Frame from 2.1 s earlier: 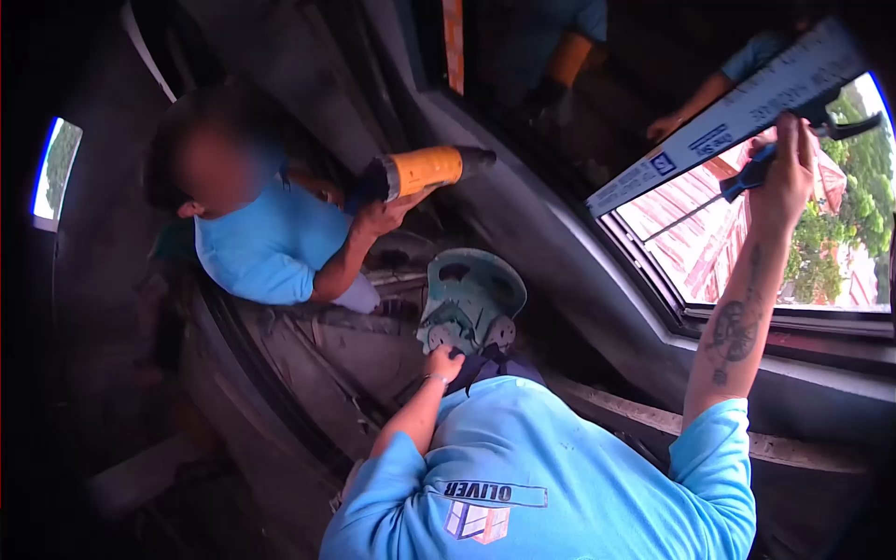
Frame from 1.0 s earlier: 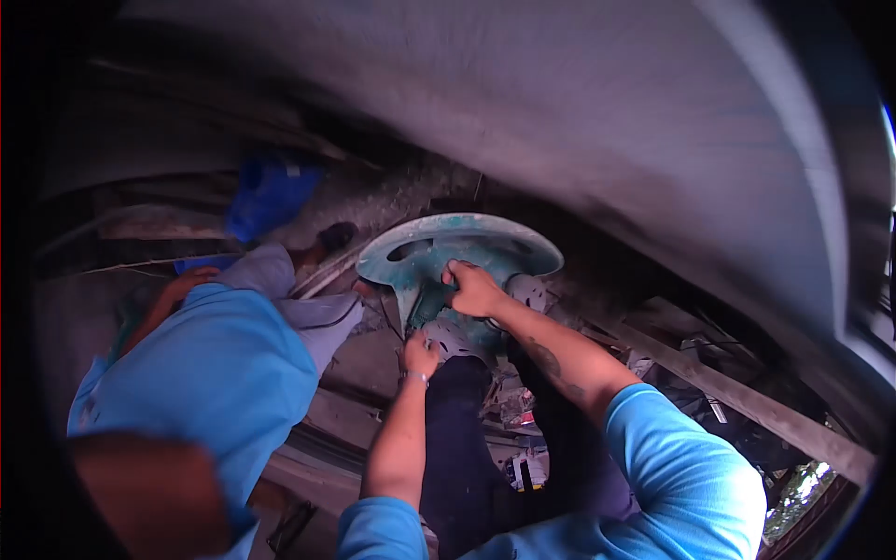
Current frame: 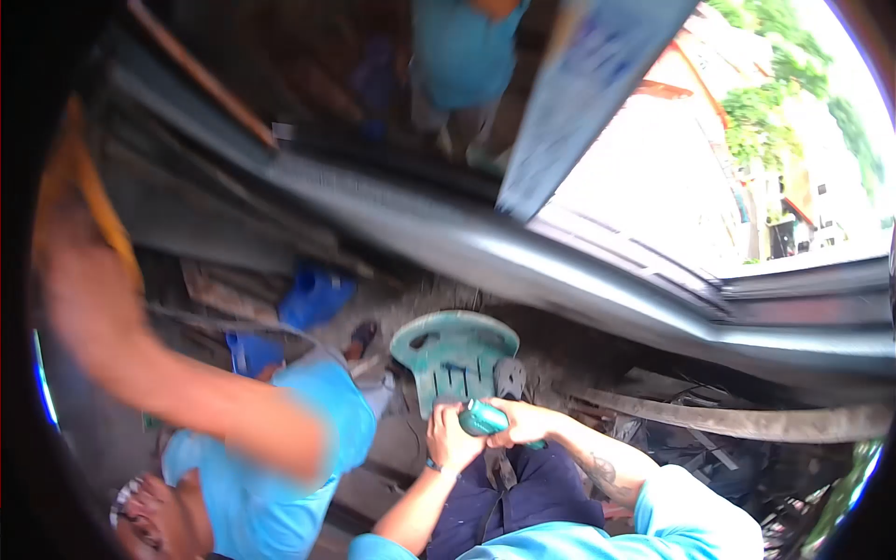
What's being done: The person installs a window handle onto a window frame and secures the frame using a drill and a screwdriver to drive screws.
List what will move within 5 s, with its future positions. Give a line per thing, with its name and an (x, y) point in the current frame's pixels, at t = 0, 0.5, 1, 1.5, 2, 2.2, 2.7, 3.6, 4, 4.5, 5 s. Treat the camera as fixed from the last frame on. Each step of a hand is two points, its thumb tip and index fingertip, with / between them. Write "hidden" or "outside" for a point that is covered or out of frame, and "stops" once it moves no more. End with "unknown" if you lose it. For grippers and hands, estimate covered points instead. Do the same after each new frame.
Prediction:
green corded electric drill: (484, 419) hidden hidden (844, 346) (815, 427) (830, 469) (783, 482) (705, 490) (720, 503) (704, 536) (709, 522)
right hand: (494, 448)/(482, 413) (852, 465)/(879, 363) unknown

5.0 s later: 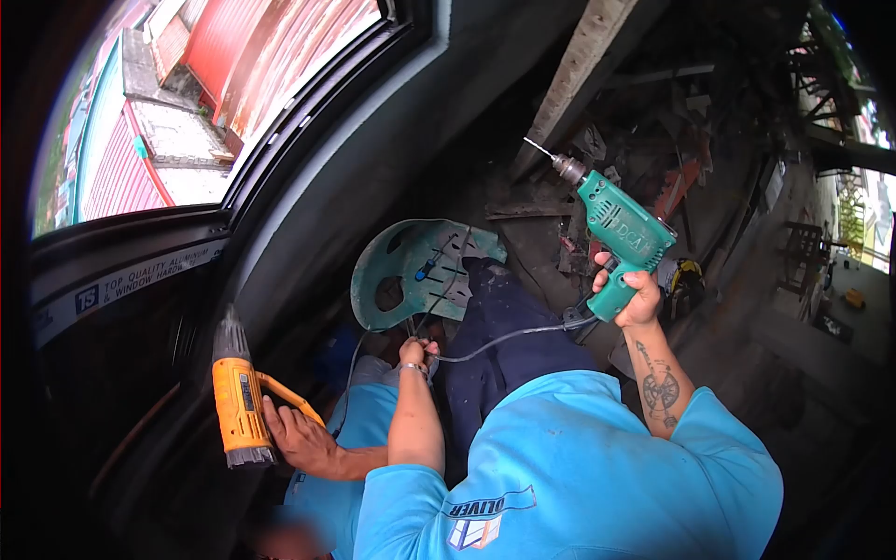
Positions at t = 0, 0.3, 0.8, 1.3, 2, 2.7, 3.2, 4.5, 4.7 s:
green corded electric drill: (623, 224) (615, 200) (581, 194) (609, 177) hidden hidden hidden hidden hidden
left hand: (417, 337)/(422, 332) (416, 295)/(401, 289) (409, 286)/(385, 286) (470, 353)/(475, 354) (446, 331)/(442, 319) unknown
right hand: (631, 274)/(614, 240) (622, 255)/(606, 219) (589, 239)/(578, 210) (617, 225)/(604, 192) unknown

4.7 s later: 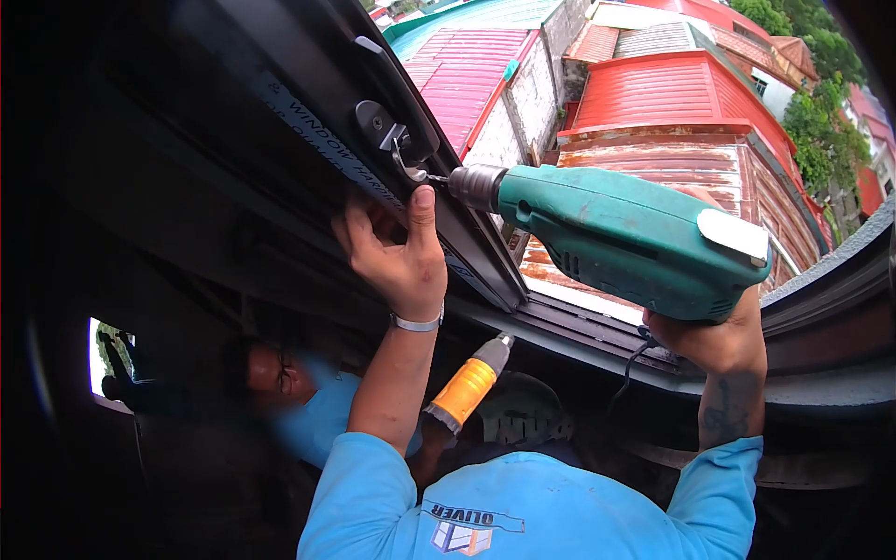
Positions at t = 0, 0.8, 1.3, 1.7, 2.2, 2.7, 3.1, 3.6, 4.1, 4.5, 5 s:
green corded electric drill: (630, 235) (631, 231) (632, 230) (616, 374) (509, 440) (507, 437) (502, 442) (514, 422) (500, 408) hidden hidden
blue and black screwdriver: (525, 409) (525, 409) (525, 409) (525, 409) (525, 409) (523, 414) (519, 417) (538, 421) (519, 432) (519, 484) (538, 428)
left hand: (421, 189)/(377, 173) (423, 188)/(374, 173) (424, 191)/(373, 175) (443, 328)/(427, 312) (486, 429)/(502, 429) (482, 437)/(495, 434) (479, 443)/(490, 440) (499, 426)/(504, 428) (508, 418)/(510, 411) (496, 396)/(498, 394) (465, 344)/(473, 345)
right hand: (661, 328)/(664, 217) (653, 322)/(650, 238) (653, 318)/(657, 239) (617, 421)/(627, 363) (518, 448)/(515, 430) (530, 408)/(528, 413) (521, 406)/(523, 410) (539, 408)/(541, 408) (514, 412)/(512, 415) (502, 467)/(511, 456) (542, 461)/(551, 429)

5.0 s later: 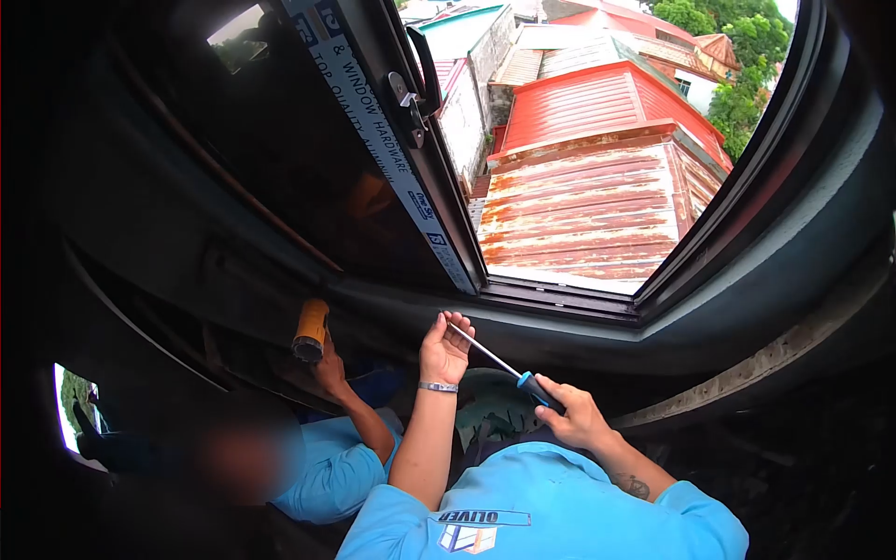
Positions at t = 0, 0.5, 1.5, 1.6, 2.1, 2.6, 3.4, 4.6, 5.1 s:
blue and black screwdriver: (526, 381) (554, 333) (596, 137) (596, 138) (575, 97) (593, 99) (584, 104) (583, 89) (588, 116)
small screw: (445, 319) (477, 250) (418, 133) (418, 133) (406, 117) (393, 98) (389, 108) (363, 98) (382, 103)
left hand: (439, 316)/(447, 315) (467, 246)/(474, 243) (419, 146)/(366, 153) (427, 140)/(375, 141) (394, 123)/(337, 123) (392, 118)/(334, 117) (381, 115)/(319, 122) (362, 109)/(300, 115) (382, 109)/(323, 116)
right hand: (540, 412)/(540, 377) (575, 360)/(569, 339) (640, 163)/(624, 124) (638, 162)/(623, 126) (629, 132)/(619, 88) (645, 103)/(632, 70) (642, 92)/(621, 68) (651, 80)/(639, 46) (650, 99)/(641, 90)

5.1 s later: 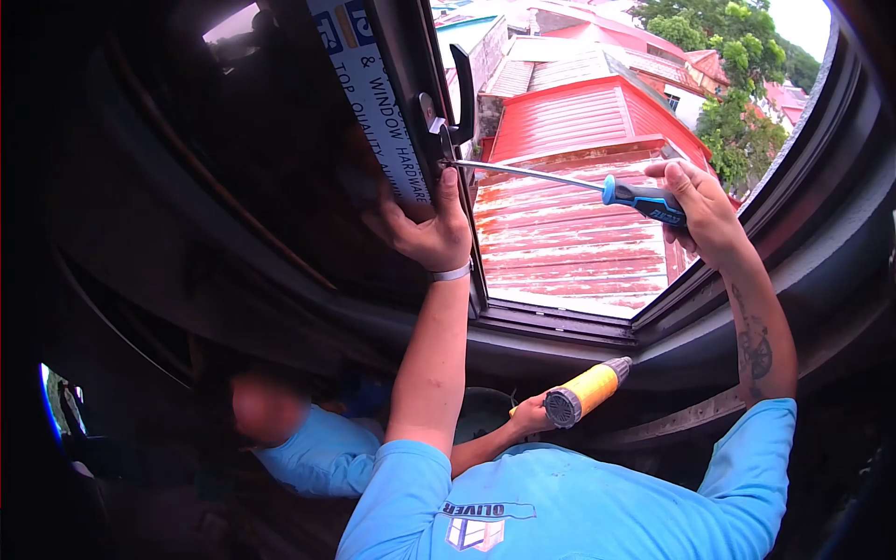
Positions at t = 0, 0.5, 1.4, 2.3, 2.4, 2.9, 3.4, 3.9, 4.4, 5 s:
small screw: (447, 162) (452, 164) (455, 165) (467, 171) (466, 171) (460, 170) (460, 171) (461, 173) (465, 176) (469, 175)
left hand: (453, 173)/(393, 168) (464, 170)/(405, 169) (460, 172)/(408, 174) (467, 182)/(414, 182) (467, 183)/(415, 182) (467, 181)/(416, 182) (462, 179)/(411, 180) (466, 182)/(414, 183) stops
right hand: (662, 189)/(655, 175) (669, 192)/(677, 141) (655, 180)/(643, 169) (651, 185)/(659, 173) (649, 182)/(653, 165) (650, 187)/(649, 161) (654, 185)/(662, 135) (650, 189)/(656, 150) (640, 190)/(632, 183) (652, 185)/(644, 175)

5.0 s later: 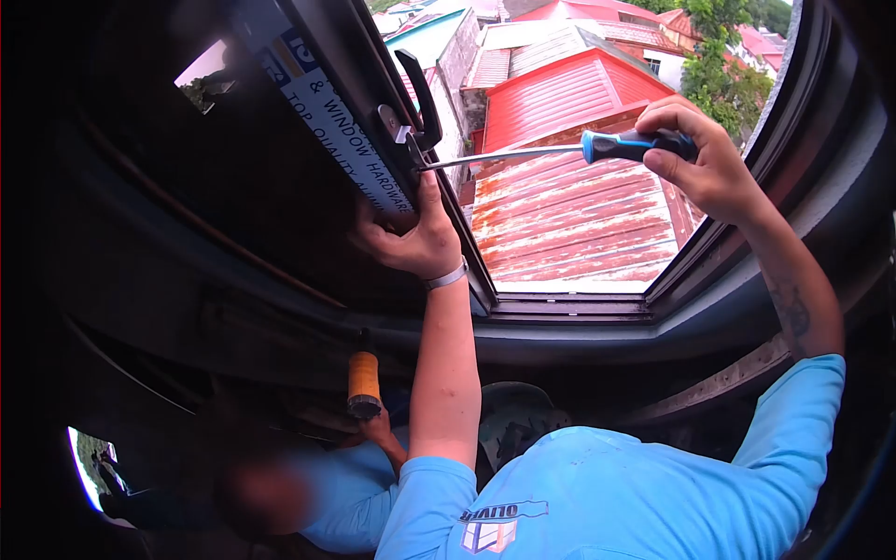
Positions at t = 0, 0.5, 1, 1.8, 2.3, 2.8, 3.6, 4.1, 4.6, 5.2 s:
blue and black screwdriver: (589, 147) (585, 150) (588, 154) (589, 163) (586, 175) (585, 167) (582, 167) (587, 177) (586, 165) (592, 170)
right hand: (652, 139)/(640, 129) (641, 154)/(631, 139) (652, 138)/(637, 100) (640, 164)/(625, 149) (616, 157)/(609, 172) (608, 163)/(615, 159) (607, 177)/(602, 170) (609, 191)/(604, 178) (607, 178)/(609, 163) (619, 182)/(616, 171)

